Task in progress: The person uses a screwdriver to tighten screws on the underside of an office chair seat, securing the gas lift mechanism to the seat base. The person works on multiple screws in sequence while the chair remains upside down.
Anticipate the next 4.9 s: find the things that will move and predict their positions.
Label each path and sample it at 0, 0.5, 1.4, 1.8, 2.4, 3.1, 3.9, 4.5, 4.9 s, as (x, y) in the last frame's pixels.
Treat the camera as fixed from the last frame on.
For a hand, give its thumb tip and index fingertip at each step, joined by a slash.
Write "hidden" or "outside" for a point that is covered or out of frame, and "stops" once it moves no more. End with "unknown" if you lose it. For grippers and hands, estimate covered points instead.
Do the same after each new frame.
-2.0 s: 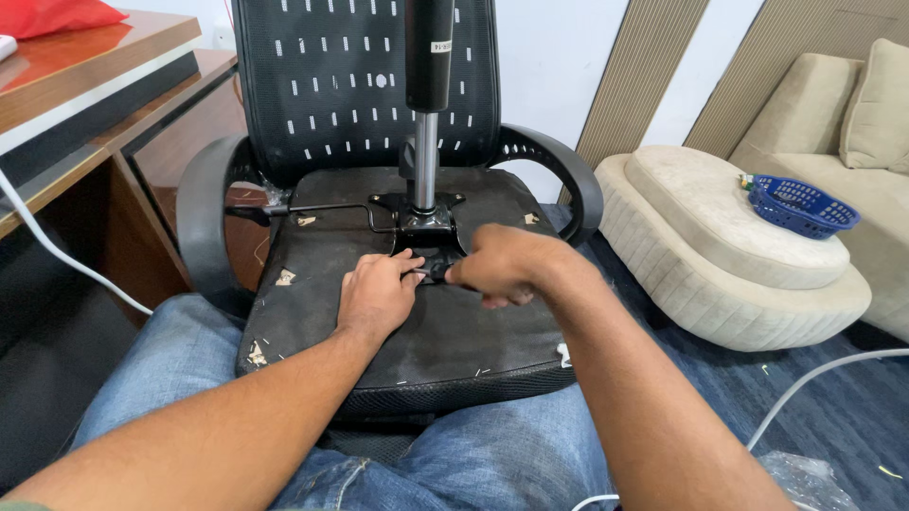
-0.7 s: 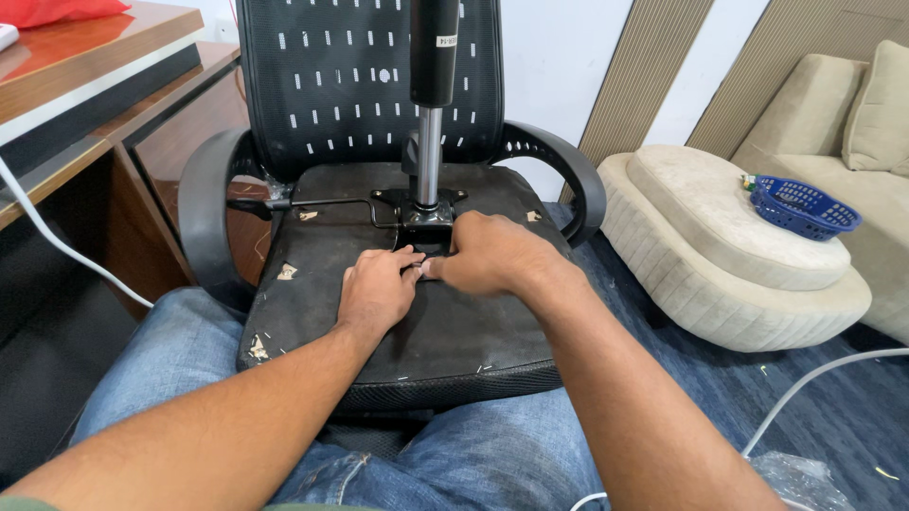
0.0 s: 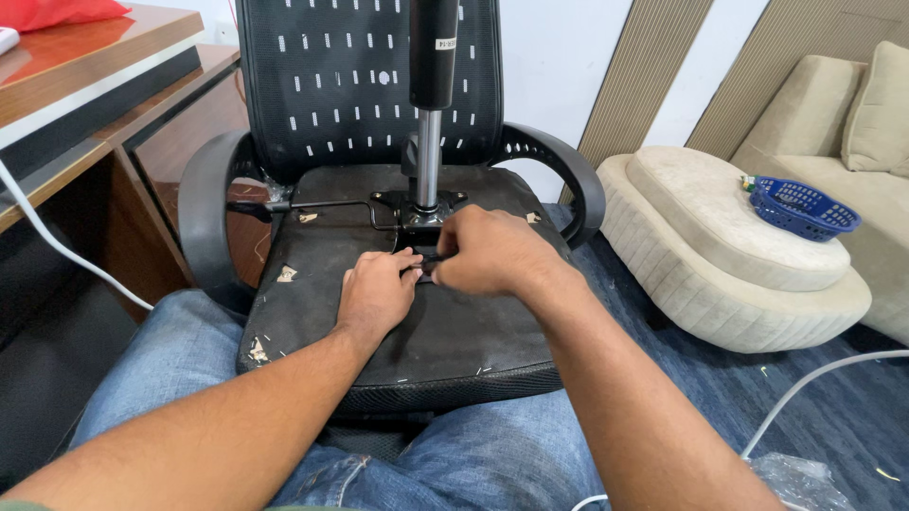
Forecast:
right hand: (449, 276)/(454, 261) (443, 274)/(477, 258) (460, 283)/(442, 255) (456, 276)/(456, 261) (462, 274)/(456, 260) (460, 275)/(456, 254) (440, 281)/(465, 257) (439, 278)/(466, 262) (464, 273)/(457, 255)

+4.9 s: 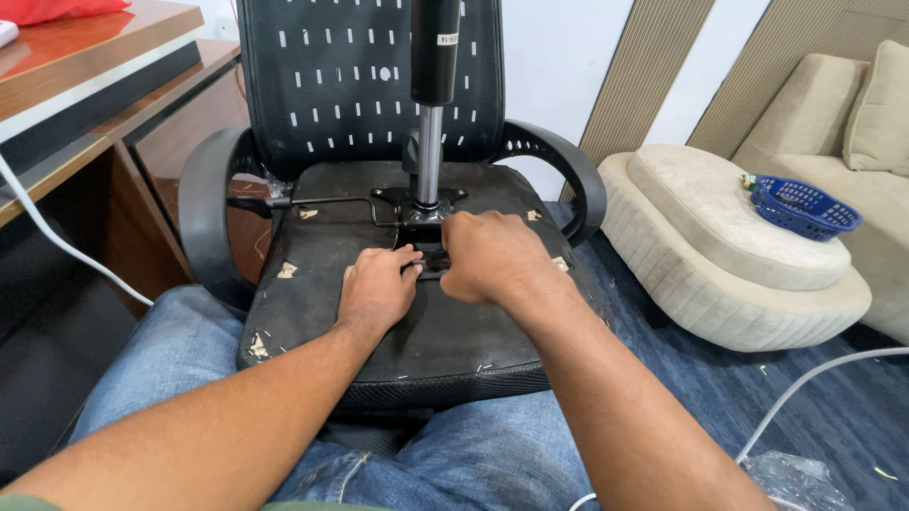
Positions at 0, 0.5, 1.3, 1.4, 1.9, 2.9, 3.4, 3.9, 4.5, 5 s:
right hand: (465, 270)/(458, 251) (460, 264)/(474, 262) (471, 275)/(466, 261) (467, 275)/(458, 253) (463, 280)/(454, 263) (459, 277)/(452, 258) (457, 273)/(468, 266) (448, 272)/(473, 292) (441, 282)/(475, 265) (445, 303)/(473, 277)

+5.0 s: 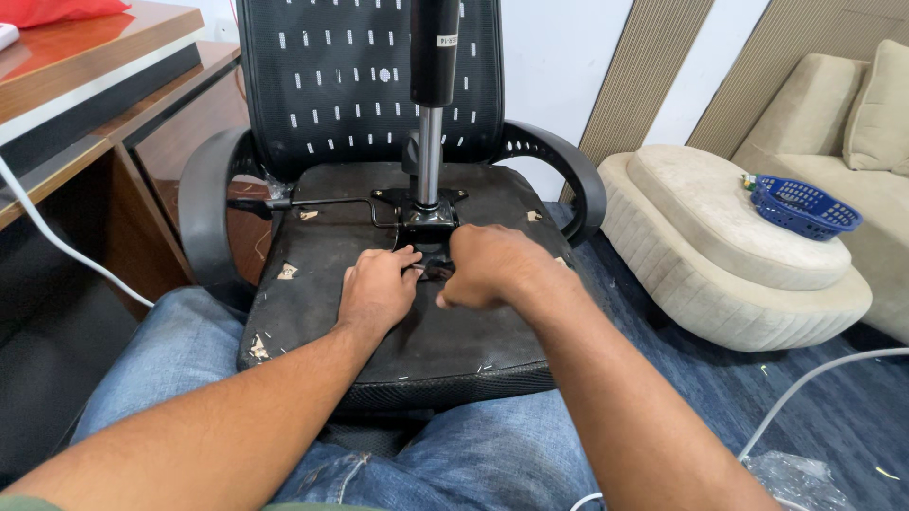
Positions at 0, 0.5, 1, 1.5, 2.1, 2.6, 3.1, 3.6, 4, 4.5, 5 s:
right hand: (445, 303)/(473, 277) (458, 286)/(468, 272) (454, 284)/(468, 270) (468, 285)/(479, 288) (454, 295)/(482, 304) (443, 281)/(482, 295) (448, 280)/(474, 297) (458, 289)/(481, 293) (447, 302)/(459, 268) (456, 314)/(456, 267) (462, 292)/(429, 275)

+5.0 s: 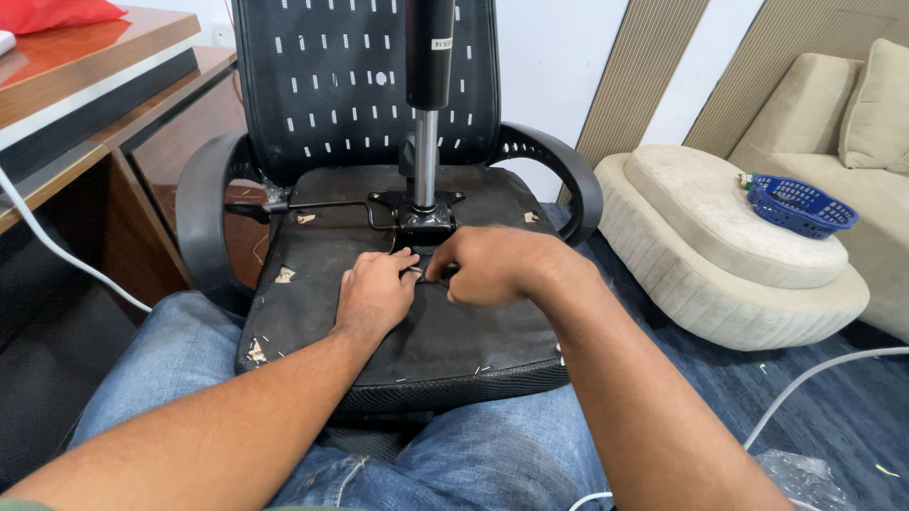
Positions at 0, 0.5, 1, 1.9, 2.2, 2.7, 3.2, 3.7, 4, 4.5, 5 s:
black-handled screwdriver: (443, 275) (440, 250) (445, 250) (445, 248) (442, 253) (444, 254) (442, 259) (443, 258) (443, 256) (444, 262) (438, 265)
right hand: (459, 294)/(426, 277) (458, 250)/(465, 235) (464, 253)/(451, 234) (472, 249)/(457, 235) (452, 237)/(469, 248) (453, 273)/(465, 240) (454, 252)/(495, 237) (453, 239)/(482, 265) (467, 267)/(451, 243) (464, 274)/(464, 251) (460, 268)/(466, 258)

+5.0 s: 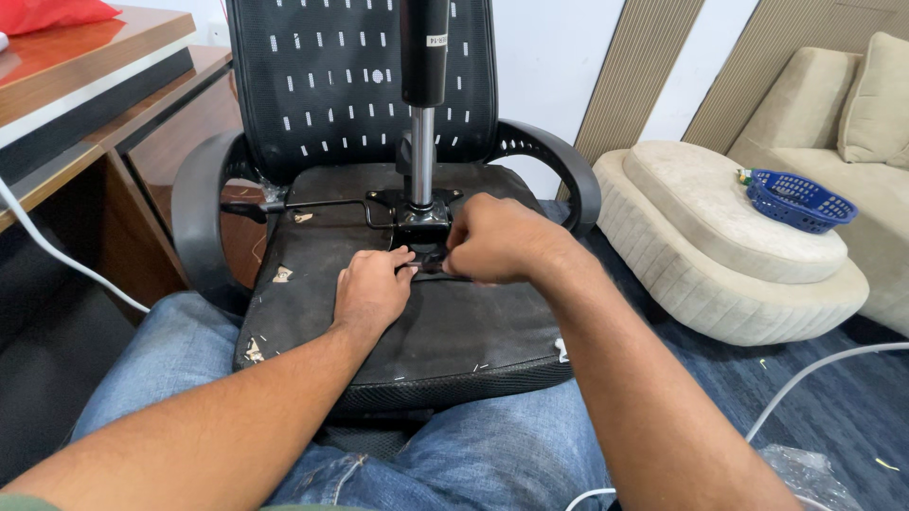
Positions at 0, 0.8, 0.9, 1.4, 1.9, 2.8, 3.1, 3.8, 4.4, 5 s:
right hand: (456, 265)/(463, 255) (452, 285)/(434, 249) (445, 288)/(432, 247) (444, 296)/(424, 266) (450, 284)/(425, 276) (444, 277)/(447, 250) (451, 294)/(430, 265) (443, 296)/(427, 273) (452, 287)/(433, 253) (438, 285)/(433, 260)

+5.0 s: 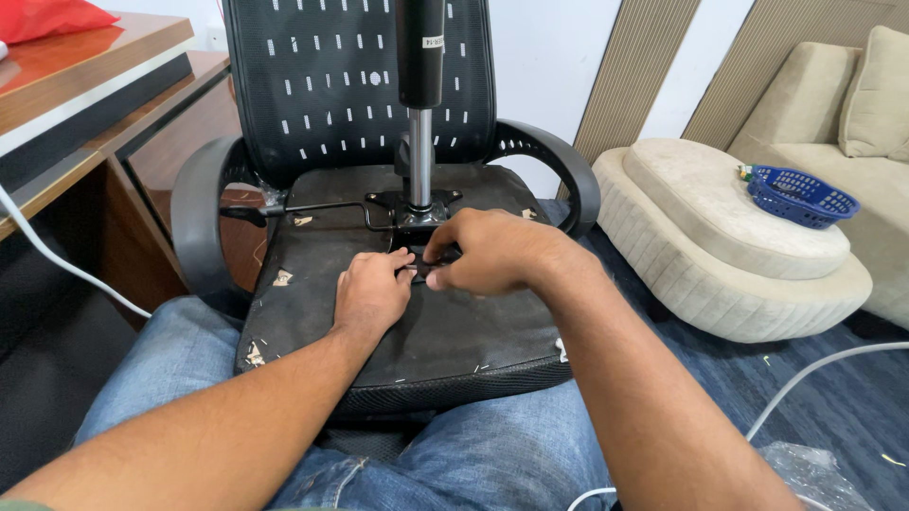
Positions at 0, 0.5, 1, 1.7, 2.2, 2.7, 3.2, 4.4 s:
black-handled screwdriver: (439, 260) (444, 260) (438, 257) (461, 243) (496, 240) (489, 244) (488, 269) (495, 293)
left hand: (410, 271)/(412, 257) (411, 271)/(411, 257) (416, 270)/(412, 256) (420, 283)/(396, 241) (417, 281)/(417, 269) (424, 284)/(410, 262) (444, 287)/(440, 257) (462, 272)/(468, 258)
right hand: (437, 287)/(432, 262) (460, 297)/(436, 248) (455, 269)/(424, 259) (481, 253)/(466, 227) (512, 237)/(516, 223) (505, 250)/(509, 233) (495, 270)/(520, 273) (490, 279)/(480, 294)

